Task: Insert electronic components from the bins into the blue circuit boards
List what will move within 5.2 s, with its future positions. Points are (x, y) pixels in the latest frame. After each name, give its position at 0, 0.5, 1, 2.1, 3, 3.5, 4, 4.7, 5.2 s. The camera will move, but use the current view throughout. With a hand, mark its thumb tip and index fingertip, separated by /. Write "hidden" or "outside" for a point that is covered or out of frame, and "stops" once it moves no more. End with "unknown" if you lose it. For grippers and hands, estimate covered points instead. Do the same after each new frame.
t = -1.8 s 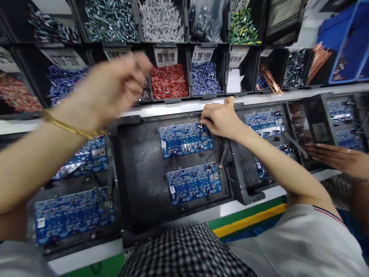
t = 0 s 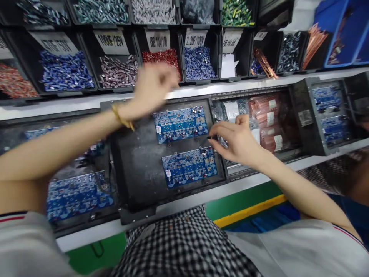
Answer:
black tray with two blue circuit boards: (168, 154) (168, 154) (168, 154) (168, 154) (168, 154) (168, 154) (235, 138) (249, 134) (249, 134)
black tray with two blue circuit boards: (55, 175) (55, 175) (55, 175) (55, 175) (55, 175) (55, 175) (139, 159) (160, 156) (160, 156)
small dark capacitors: (208, 138) (210, 149) hidden hidden hidden hidden hidden hidden hidden
small dark capacitors: hidden hidden hidden (204, 153) (205, 116) (203, 110) hidden hidden hidden
right hand: (210, 140)/(209, 140) (212, 151)/(214, 153) (208, 152)/(213, 152) (214, 149)/(217, 154) (208, 117)/(204, 119) (207, 111)/(206, 114) (254, 98)/(262, 104) (192, 137)/(182, 123) (161, 141)/(162, 143)

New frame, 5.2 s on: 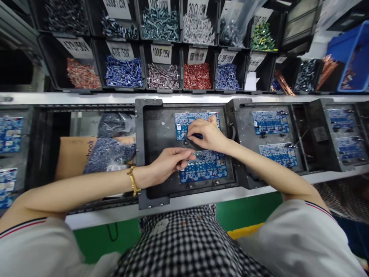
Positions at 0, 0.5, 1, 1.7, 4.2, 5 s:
left hand: (193, 151)/(196, 155) (188, 145)/(192, 148) (185, 142)/(191, 148) (198, 137)/(203, 145) (141, 83)/(137, 90) (189, 154)/(189, 153)
right hand: (191, 136)/(190, 139) (193, 133)/(190, 137) (191, 133)/(191, 136) (205, 138)/(204, 141) (227, 155)/(228, 156) (191, 147)/(187, 150)

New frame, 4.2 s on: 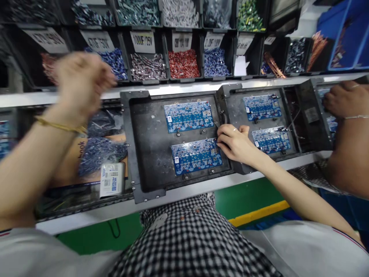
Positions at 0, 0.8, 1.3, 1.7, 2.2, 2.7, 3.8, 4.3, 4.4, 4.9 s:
bunch of blue capacitors: hidden hidden hidden hidden hidden hidden (83, 31) (162, 94) (170, 112) (183, 148)
left hand: (121, 72)/(118, 81) (178, 142)/(179, 142) (172, 133)/(174, 135) (174, 135)/(178, 136) (180, 139)/(179, 127) (93, 50)/(88, 37) (82, 22)/(79, 22) (159, 94)/(165, 91) (168, 108)/(175, 109) (187, 139)/(192, 141)
right hand: (221, 143)/(222, 144) (180, 136)/(177, 139) (189, 137)/(189, 139) (187, 142)/(188, 144) (183, 146)/(184, 144) (181, 103)/(183, 107) (181, 102)/(181, 106) (179, 106)/(179, 111) (181, 107)/(178, 110) (189, 122)/(189, 124)

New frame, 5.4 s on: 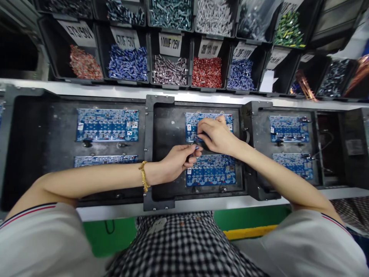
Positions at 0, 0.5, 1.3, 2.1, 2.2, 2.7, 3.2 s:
bunch of blue capacitors: (193, 152) (200, 153) (205, 149) (209, 157) (209, 159) (193, 171) (192, 171)
left hand: (197, 147)/(202, 152) (202, 146)/(209, 152) (206, 146)/(211, 153) (210, 150)/(217, 159) (210, 151)/(216, 162) (193, 160)/(196, 171) (192, 162)/(196, 171)
right hand: (200, 135)/(199, 136) (208, 140)/(208, 143) (210, 141)/(212, 142) (223, 136)/(225, 137) (221, 141)/(223, 141) (203, 178)/(205, 179) (198, 182)/(204, 182)

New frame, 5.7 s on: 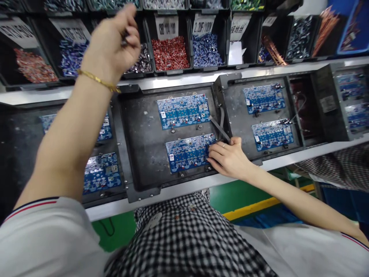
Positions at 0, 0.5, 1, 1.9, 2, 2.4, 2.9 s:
small dark teal capacitors: (125, 37) (199, 143) (201, 145) (203, 154) (202, 150) (200, 147) (199, 141)
left hand: (135, 20)/(143, 15) (200, 134)/(203, 150) (201, 144)/(205, 154) (205, 151)/(207, 155) (207, 148)/(206, 155) (202, 145)/(205, 149) (200, 133)/(203, 145)
right hand: (209, 157)/(213, 158) (204, 143)/(203, 144) (206, 136)/(209, 138) (213, 136)/(211, 138) (212, 136)/(210, 138) (212, 136)/(210, 138) (208, 137)/(208, 138)

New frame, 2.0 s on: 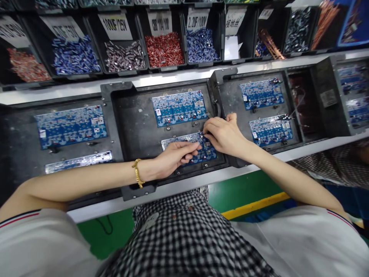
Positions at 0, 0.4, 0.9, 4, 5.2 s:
small dark teal capacitors: (197, 147) (195, 144) (195, 138) hidden hidden
small black capacitors: hidden hidden hidden (113, 35) (187, 100)
left hand: (201, 144)/(201, 151) (197, 142)/(200, 145) (195, 129)/(198, 142) (126, 40)/(133, 31) (185, 99)/(191, 99)
right hand: (208, 133)/(206, 135) (208, 133)/(206, 135) (204, 134)/(204, 135) (181, 32)/(182, 42) (199, 90)/(196, 95)

